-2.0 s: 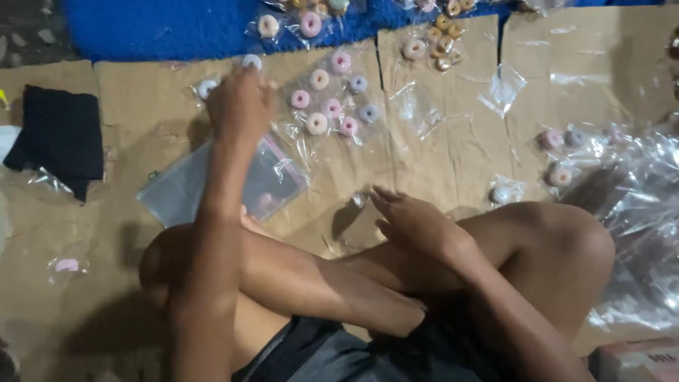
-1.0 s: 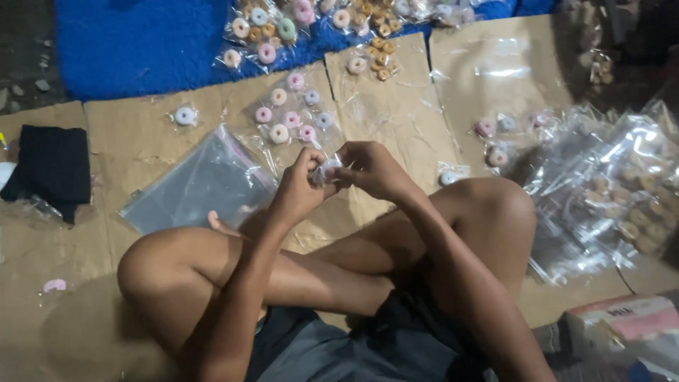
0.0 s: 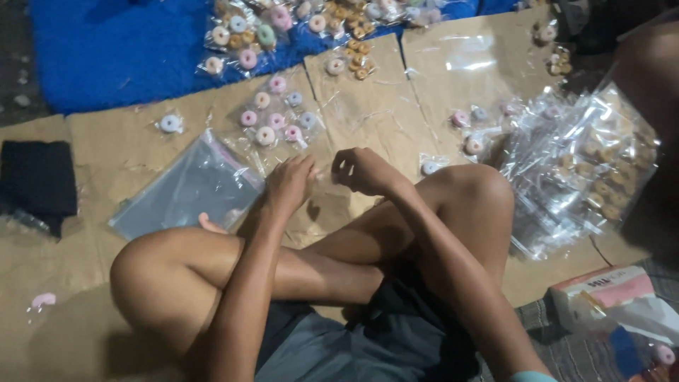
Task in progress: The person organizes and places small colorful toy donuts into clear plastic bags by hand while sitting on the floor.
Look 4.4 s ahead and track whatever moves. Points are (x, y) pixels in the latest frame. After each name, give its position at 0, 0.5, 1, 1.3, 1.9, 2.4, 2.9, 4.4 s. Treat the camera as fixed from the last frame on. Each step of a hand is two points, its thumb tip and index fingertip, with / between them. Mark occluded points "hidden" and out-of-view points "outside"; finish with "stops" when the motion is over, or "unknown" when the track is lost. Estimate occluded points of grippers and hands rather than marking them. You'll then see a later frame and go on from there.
wrapped pale blue toy donut: (341, 152) (336, 136) (351, 147) (326, 167) (290, 154) (277, 155) (274, 150) (274, 150)
clear bag of pastel toy donuts: (278, 122) (275, 120) (273, 126) (272, 124) (267, 117) (264, 122) (262, 122) (260, 113)
left hand: (315, 172)/(312, 171) (306, 164)/(304, 165) (313, 174)/(301, 165) (306, 167)/(301, 167) (296, 164)/(290, 167) (295, 183)/(292, 181) (304, 183)/(291, 179) (175, 143)/(164, 116)
right hand: (341, 179)/(337, 174) (339, 141)/(338, 130) (357, 137)/(353, 141) (331, 166)/(329, 166) (292, 161)/(295, 161) (311, 185)/(290, 166) (303, 178)/(289, 140) (315, 189)/(314, 171)

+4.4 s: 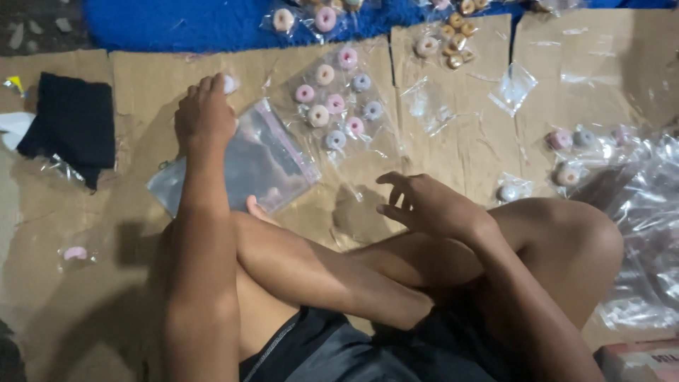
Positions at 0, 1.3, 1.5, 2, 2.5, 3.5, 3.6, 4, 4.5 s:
wrapped pale blue toy donut: (227, 84) (388, 186) (390, 178) (395, 144) (398, 134) (393, 141) stops
wrapped pink toy donut: (560, 139) (560, 139) (560, 139) (560, 139) (560, 139) (497, 148) (490, 149) (462, 152) (376, 154)
left hand: (226, 112)/(218, 80) (366, 181)/(359, 165) (359, 179)/(357, 168) (363, 186)/(355, 172) (362, 181)/(355, 171) (359, 182)/(360, 180) (359, 182)/(359, 179) stops
right hand: (387, 212)/(384, 185) (405, 189)/(406, 200) (404, 181)/(406, 196) (413, 174)/(424, 159) (390, 194)/(385, 160) (547, 123)/(552, 121) (542, 113)/(537, 113) (487, 148)/(479, 149) (394, 188)/(398, 179)

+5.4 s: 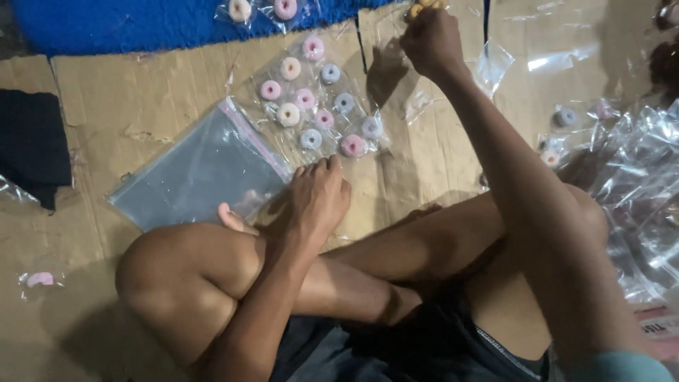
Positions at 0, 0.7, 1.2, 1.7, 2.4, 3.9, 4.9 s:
wrapped cream toy donut: (388, 56) (342, 168) (339, 169) (336, 170) (331, 155) hidden hidden
clear bag of pastel toy donuts: (312, 105) (312, 101) (312, 103) (306, 103) (312, 96) outside hidden
pack of empty clear plastic bags: (198, 170) (198, 170) (198, 170) (198, 170) (198, 170) (507, 153) (352, 116)
left hand: (339, 180)/(334, 167) (330, 176)/(326, 170) (343, 188)/(335, 184) (340, 181)/(335, 172) (327, 167)/(321, 170) (622, 171)/(575, 106) (328, 133)/(343, 109)
right hand: (406, 39)/(408, 40) (352, 177)/(360, 176) (350, 183)/(349, 183) (392, 159)/(411, 131) (387, 129)/(387, 137) outside unknown

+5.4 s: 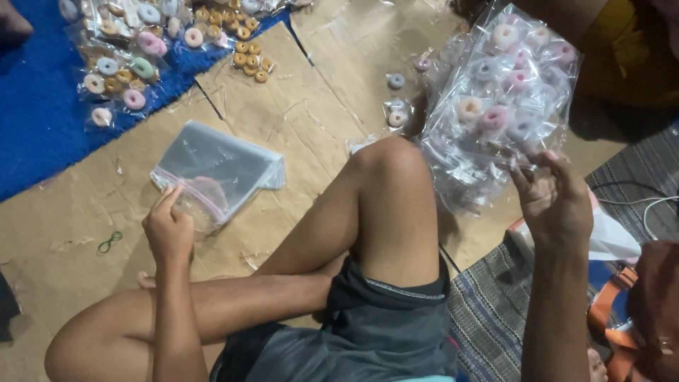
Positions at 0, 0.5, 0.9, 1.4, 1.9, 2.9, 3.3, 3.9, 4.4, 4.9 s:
wrapped pale blue toy donut: (485, 72) (483, 52) (483, 52) (483, 52) hidden hidden hidden hidden hidden hidden
wrapped pink toy donut: (495, 118) (491, 102) stops
wrapped cream toy donut: (470, 108) (465, 91) stops
clear bag of pastel toy donuts: (511, 83) (499, 67) stops
pack of empty clear plastic bags: (217, 170) (212, 161) (15, 215) (99, 174) (98, 166) (137, 178) (137, 179) (105, 195) (81, 206) (59, 216)
single clear plastic bag: hidden hidden hidden hidden hidden hidden (232, 163) (265, 94) (249, 122) (176, 153)
left hand: (174, 217)/(181, 189) (162, 194)/(162, 187) outside (222, 195)/(213, 183) (175, 179)/(170, 182) (207, 187)/(191, 181) (200, 186)/(190, 184) (198, 190)/(150, 179) (177, 223)/(158, 211) (140, 181)/(127, 164)
right hand: (553, 156)/(549, 153) (506, 199)/(509, 203) (353, 198)/(350, 203) (273, 199)/(270, 182) (215, 196)/(206, 189) (230, 184)/(239, 185) (249, 179)/(259, 184) (313, 55)/(309, 44) (283, 87)/(292, 85) (239, 163)/(244, 148)

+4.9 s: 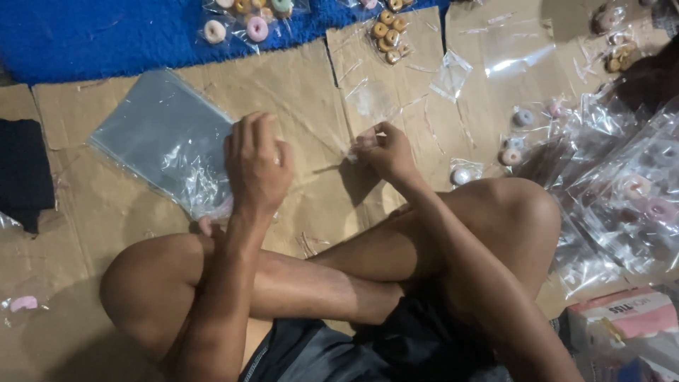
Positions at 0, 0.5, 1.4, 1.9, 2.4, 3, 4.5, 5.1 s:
single clear plastic bag: (313, 122) (314, 116) (314, 109) (311, 118) (301, 120) (294, 118) (297, 116) (297, 104)
wrapped small brown toy donuts: (390, 36) (390, 36) (396, 30) (363, 177) (359, 179) (359, 167) (351, 169) (360, 144)
left hand: (278, 140)/(277, 119) (341, 165)/(327, 147) (339, 154)/(339, 146) (346, 160)/(348, 154) (339, 151)/(338, 153) (335, 151)/(335, 152) (336, 152)/(336, 154) (338, 139)/(339, 136)
right hand: (358, 153)/(366, 139) (365, 148)/(368, 152) (383, 39)/(395, 24) (369, 169)/(369, 158) (359, 165)/(355, 177) (392, 141)/(387, 138) (351, 188)/(364, 177) (358, 151)/(366, 151)

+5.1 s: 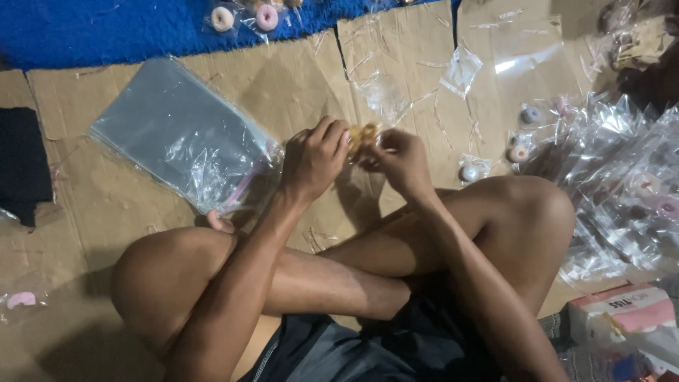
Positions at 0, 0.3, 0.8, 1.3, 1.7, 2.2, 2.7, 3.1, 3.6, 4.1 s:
single clear plastic bag: (302, 95) (316, 94) (321, 90) (317, 91) (312, 82) (292, 86) (330, 88) (332, 93) (352, 119) (335, 139)
wrapped small brown toy donuts: (362, 139) (368, 120) (365, 104) (351, 111) (364, 98) (360, 107) (360, 103) (355, 111) (359, 108) (325, 133)
left hand: (343, 133)/(344, 130) (360, 139)/(363, 133) (360, 136)/(367, 125) (376, 156)/(390, 141) (360, 135)/(357, 106) (343, 137)/(331, 98) (378, 154)/(377, 146) (372, 146)/(369, 145) (390, 172)/(387, 168) (404, 190)/(401, 186)
right hand: (363, 146)/(370, 146) (366, 130)/(368, 132) (377, 117)/(377, 116) (368, 117)/(359, 117) (373, 111)/(367, 99) (367, 112)/(363, 99) (379, 116)/(363, 120) (354, 125)/(348, 111) (355, 118)/(366, 111) (357, 146)/(356, 121)

